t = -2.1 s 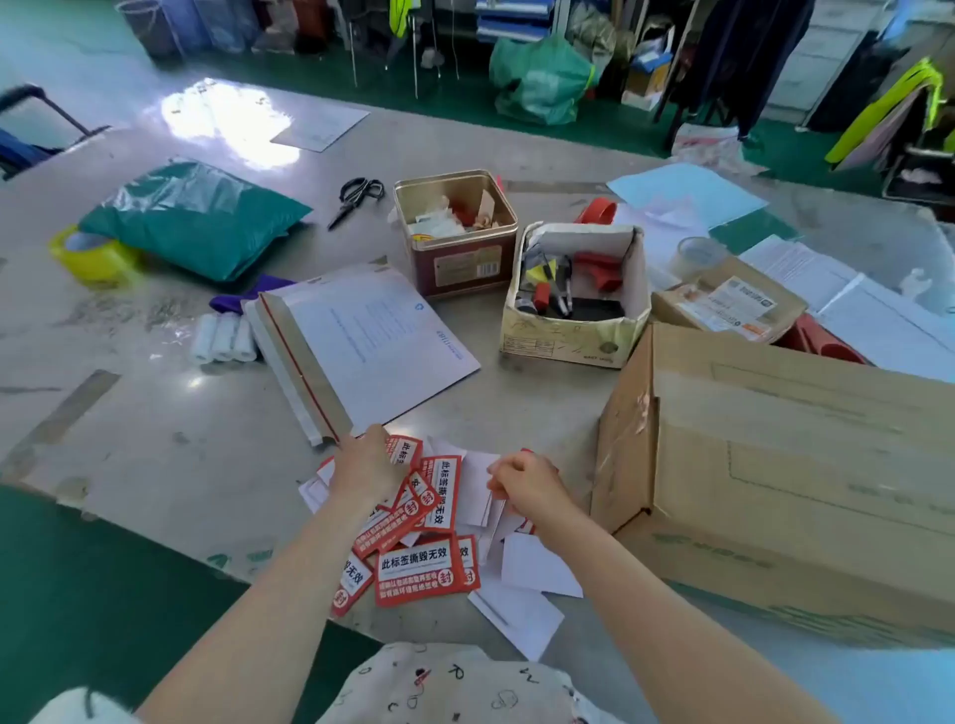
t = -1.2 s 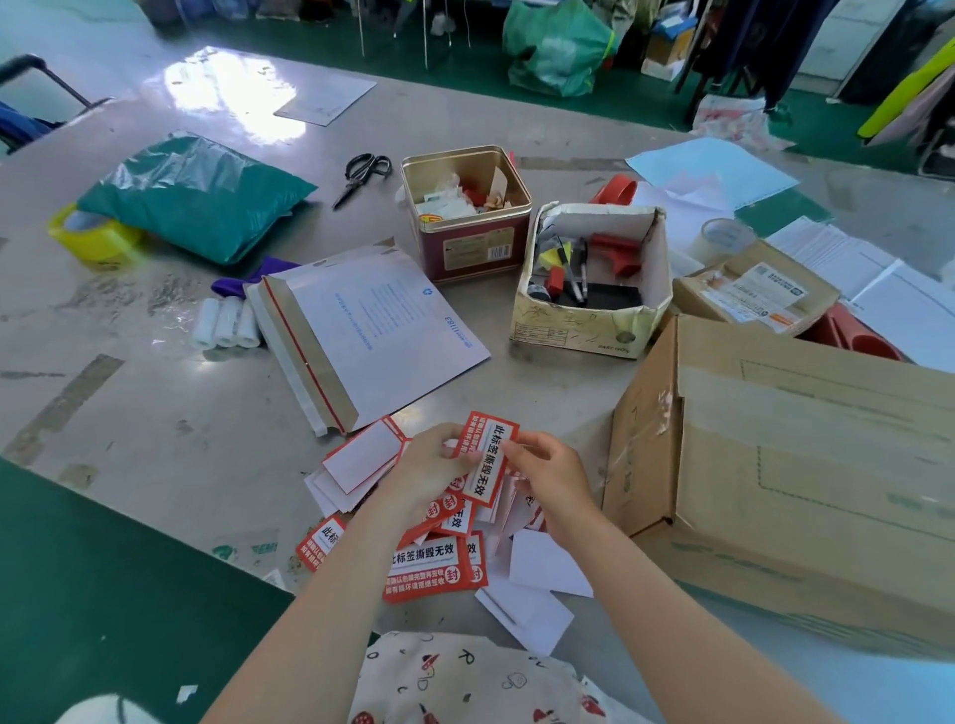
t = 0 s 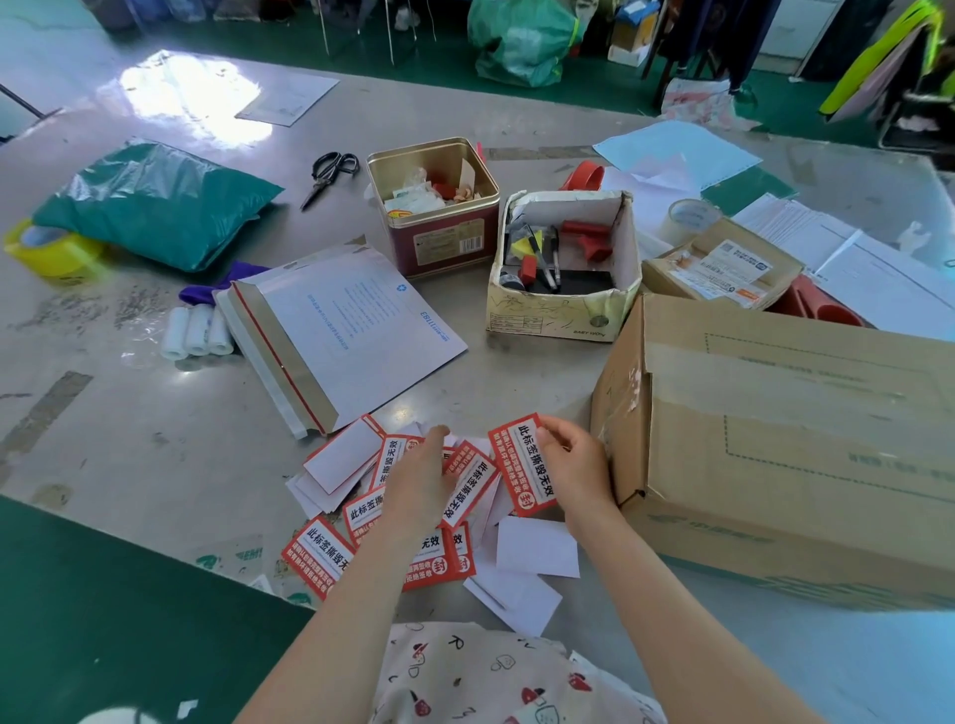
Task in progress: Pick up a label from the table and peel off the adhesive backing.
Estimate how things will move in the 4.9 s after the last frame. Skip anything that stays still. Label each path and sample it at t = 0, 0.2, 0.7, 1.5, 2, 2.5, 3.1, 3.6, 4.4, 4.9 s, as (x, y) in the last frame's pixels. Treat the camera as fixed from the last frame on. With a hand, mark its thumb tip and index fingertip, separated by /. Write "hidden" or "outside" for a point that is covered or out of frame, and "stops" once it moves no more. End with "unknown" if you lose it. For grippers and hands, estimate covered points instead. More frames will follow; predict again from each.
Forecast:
red and white seal label: (524, 464) (517, 465) (511, 462) (506, 406) (494, 436) (496, 424) (499, 401) (496, 405) (484, 412) (490, 402)
left hand: (458, 465)/(449, 427) (459, 456)/(451, 424) (489, 424)/(496, 435) (482, 408)/(492, 417) (495, 407)/(502, 415) (491, 402)/(498, 404) (491, 409)/(506, 420) (481, 403)/(487, 410) (442, 410)/(460, 405) (435, 417)/(453, 408)
right hand: (543, 423)/(531, 413) (534, 428)/(528, 421) (514, 431)/(493, 435) (493, 420)/(487, 405) (506, 410)/(494, 404) (507, 407)/(492, 398) (511, 397)/(500, 386) (516, 387)/(504, 380) (512, 400)/(484, 392) (509, 381)/(495, 379)

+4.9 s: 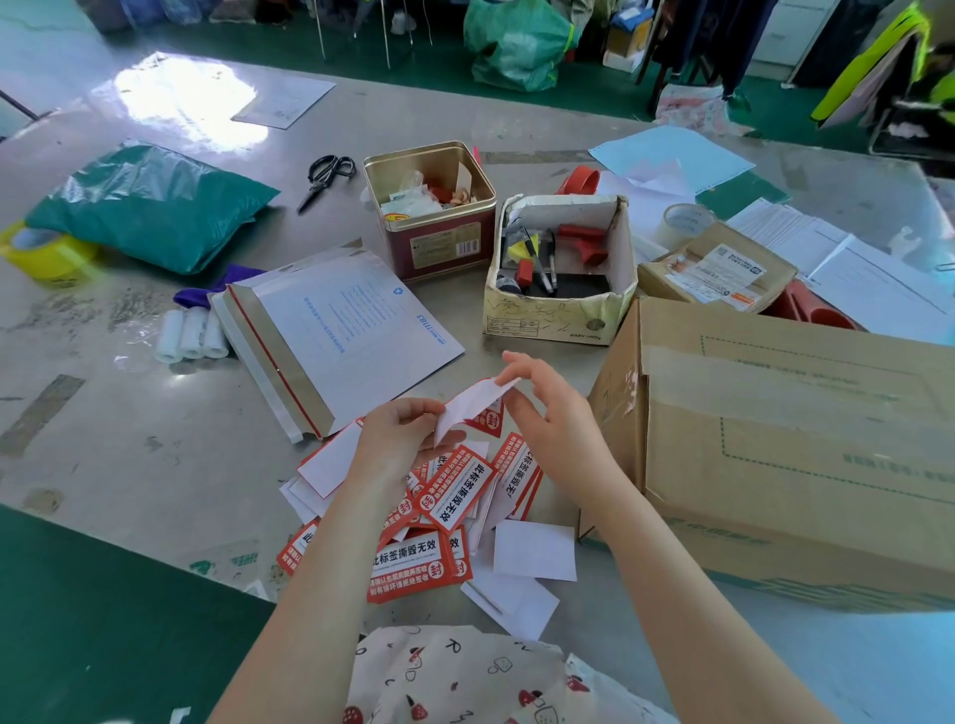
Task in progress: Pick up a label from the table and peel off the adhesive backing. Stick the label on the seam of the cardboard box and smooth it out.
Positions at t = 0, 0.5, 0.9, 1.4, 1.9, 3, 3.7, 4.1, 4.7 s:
red and white seal label: (486, 406) (486, 379) (497, 368) (497, 362) (500, 364) (576, 303) (730, 296) (740, 333) (689, 358)
white label backing paper: (454, 413) (435, 418) (437, 400) (447, 413) (458, 396) (473, 399) stops
left hand: (432, 421)/(450, 412) (421, 419)/(436, 412) (405, 406)/(419, 396) (415, 411)/(422, 399) (432, 396)/(433, 377) (562, 257)/(574, 243) (668, 238)/(702, 262) (673, 266)/(696, 310) (625, 313)/(631, 344)
right hand: (506, 385)/(492, 383) (519, 383)/(498, 349) (512, 387)/(515, 335) (513, 382)/(520, 324) (514, 381)/(521, 325) (608, 310)/(617, 247) (804, 289)/(769, 310) (823, 317)/(783, 346) (764, 339)/(742, 363)

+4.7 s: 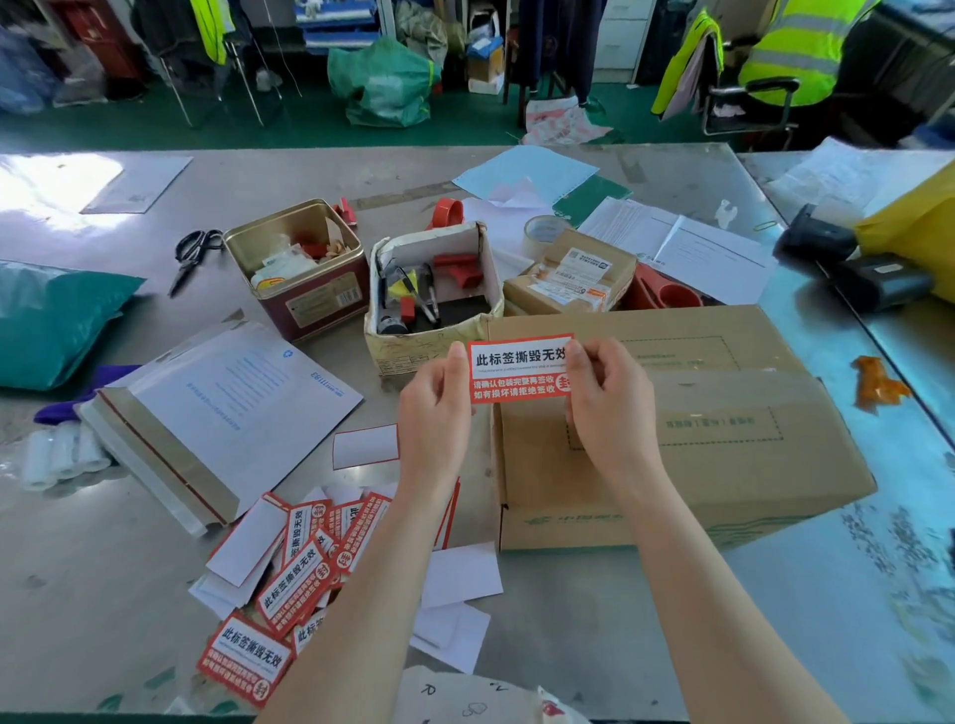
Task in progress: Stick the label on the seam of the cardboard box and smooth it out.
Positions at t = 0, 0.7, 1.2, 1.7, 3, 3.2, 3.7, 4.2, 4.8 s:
red and white seal label: (521, 370) (512, 391) (517, 395) (523, 394) (537, 395) (540, 395) (527, 394) stops
left hand: (456, 343)/(476, 367) (463, 372)/(469, 390) (468, 378)/(474, 395) (477, 382)/(487, 403) (558, 433)/(544, 372) (570, 427)/(554, 367) (555, 452)/(563, 409) (516, 433)/(531, 410) (384, 428)/(401, 422)
right hand: (573, 340)/(563, 364) (549, 358)/(547, 376) (556, 364)/(554, 383) (559, 361)/(559, 382) (602, 358)/(592, 365) (604, 358)/(591, 368) (595, 361)/(585, 369) (588, 365)/(580, 376) (429, 396)/(424, 407)

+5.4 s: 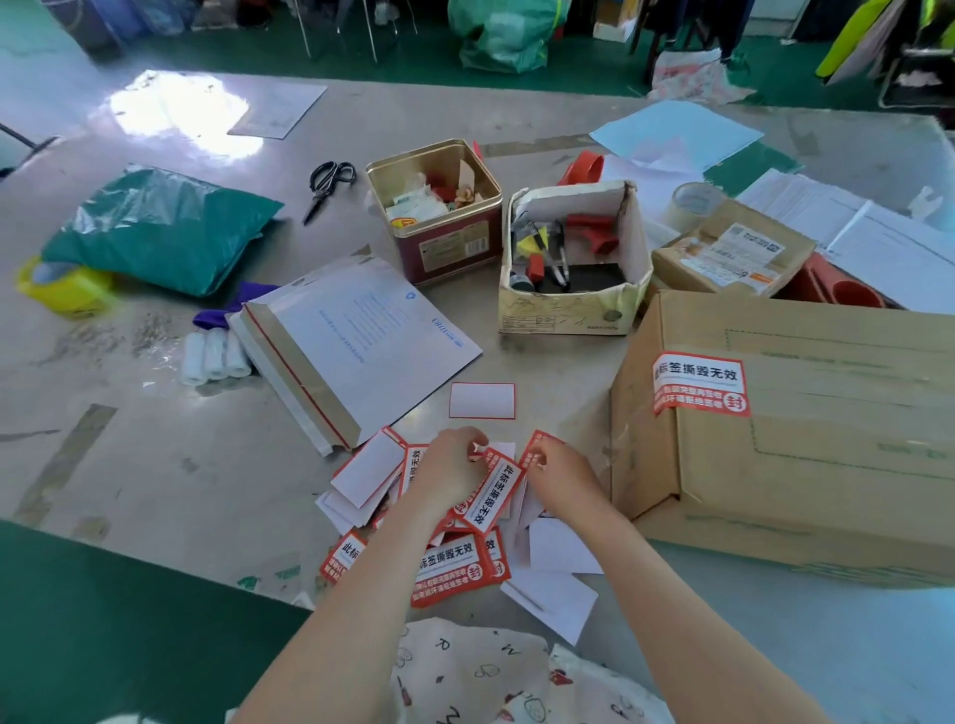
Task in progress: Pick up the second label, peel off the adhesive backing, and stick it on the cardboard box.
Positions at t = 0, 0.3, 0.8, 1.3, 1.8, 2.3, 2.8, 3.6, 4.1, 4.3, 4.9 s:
red and white seal label: (489, 490) (492, 489) (495, 489) (506, 447) (544, 407) (564, 417) (577, 441) (558, 410) (558, 418) (560, 418) (570, 412)
left hand: (479, 454)/(486, 435) (493, 459)/(486, 434) (501, 455)/(508, 438) (484, 405)/(492, 401) (490, 407)/(501, 402) (499, 402)/(509, 405) (506, 423)/(523, 429) (528, 392)/(549, 397) (538, 391)/(559, 386) stops
right hand: (537, 454)/(525, 465) (532, 462)/(521, 460) (544, 461)/(534, 463) (520, 432)/(525, 434) (570, 378)/(574, 367) (595, 363)/(580, 359) (608, 373)/(580, 375) (533, 420)/(532, 390) (551, 399)/(544, 390) (552, 400)/(545, 391) (562, 383)/(547, 387)

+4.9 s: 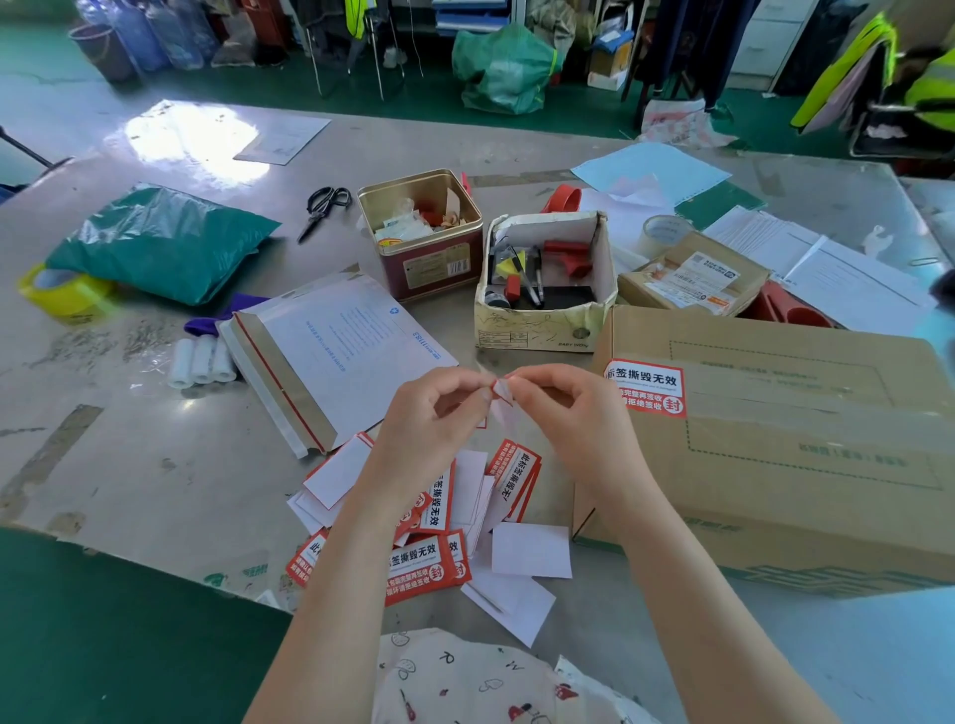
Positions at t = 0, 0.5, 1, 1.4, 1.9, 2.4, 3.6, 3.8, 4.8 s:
red and white seal label: (503, 396) (511, 392) (499, 388) (509, 393) (511, 398) (483, 370) (476, 366) (481, 359) (628, 365)
white label backing paper: hidden hidden (475, 403) (474, 421) (466, 407) (438, 397) (452, 415) stops
left hand: (491, 383)/(509, 385) (485, 374)/(493, 388) (462, 387)/(466, 389) (462, 398)/(463, 402) (448, 395)/(452, 400) (416, 381)/(422, 385) (417, 398)/(416, 392) (434, 348)/(441, 345) (642, 310)/(631, 320)
right hand: (510, 379)/(497, 383) (516, 377)/(498, 384) (530, 364)/(515, 372) (540, 359)/(528, 374) (544, 344)/(517, 359) (515, 337)/(493, 331) (488, 346)/(480, 342) (494, 340)/(484, 336) (697, 345)/(697, 339)

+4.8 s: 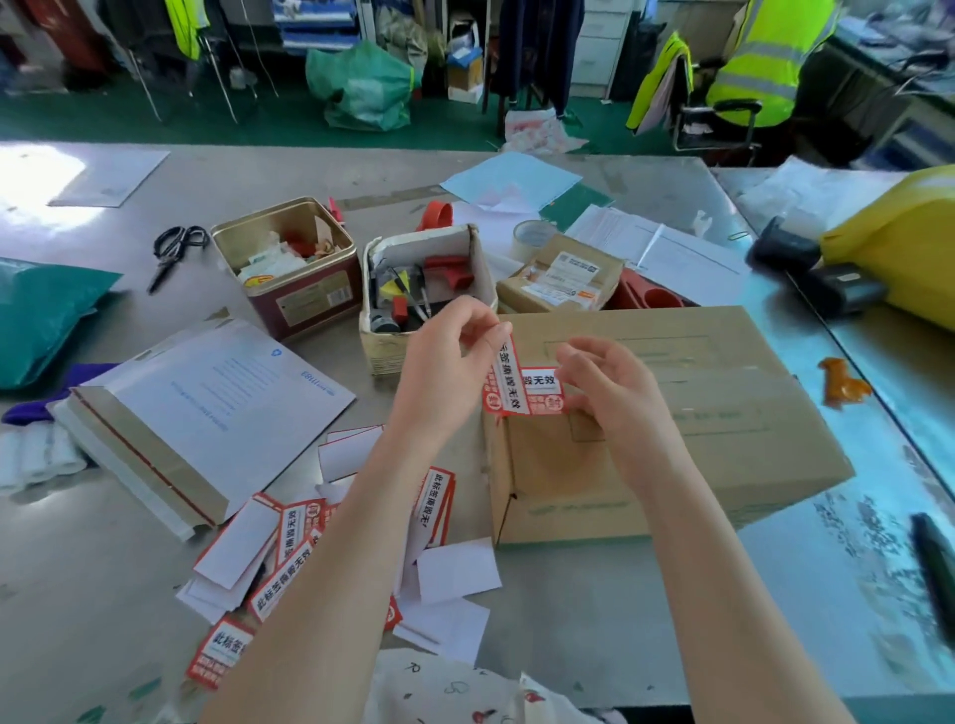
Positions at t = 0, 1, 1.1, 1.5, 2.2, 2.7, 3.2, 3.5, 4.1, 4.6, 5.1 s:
red and white seal label: (503, 376) (604, 375) (611, 371) (600, 380) (606, 382) (608, 385) (610, 383) (610, 385) (615, 380) (613, 381) (605, 390)
left hand: (505, 322)/(498, 332) (561, 352)/(552, 357) (548, 345)/(543, 352) (534, 386)/(542, 364) (580, 402)/(569, 372) (573, 410)/(572, 412) (571, 406)/(571, 409) (576, 408)/(574, 402) (647, 398)/(642, 380) (646, 412)/(650, 392) (587, 424)/(592, 397)
right hand: (559, 347)/(561, 339) (647, 354)/(639, 379) (652, 350)/(645, 381) (645, 358)/(636, 376) (642, 361)/(638, 390) (642, 363)/(642, 398) (658, 351)/(654, 401) (681, 350)/(655, 375) (707, 356)/(685, 381) (670, 372)/(653, 361) (646, 392)/(634, 365)

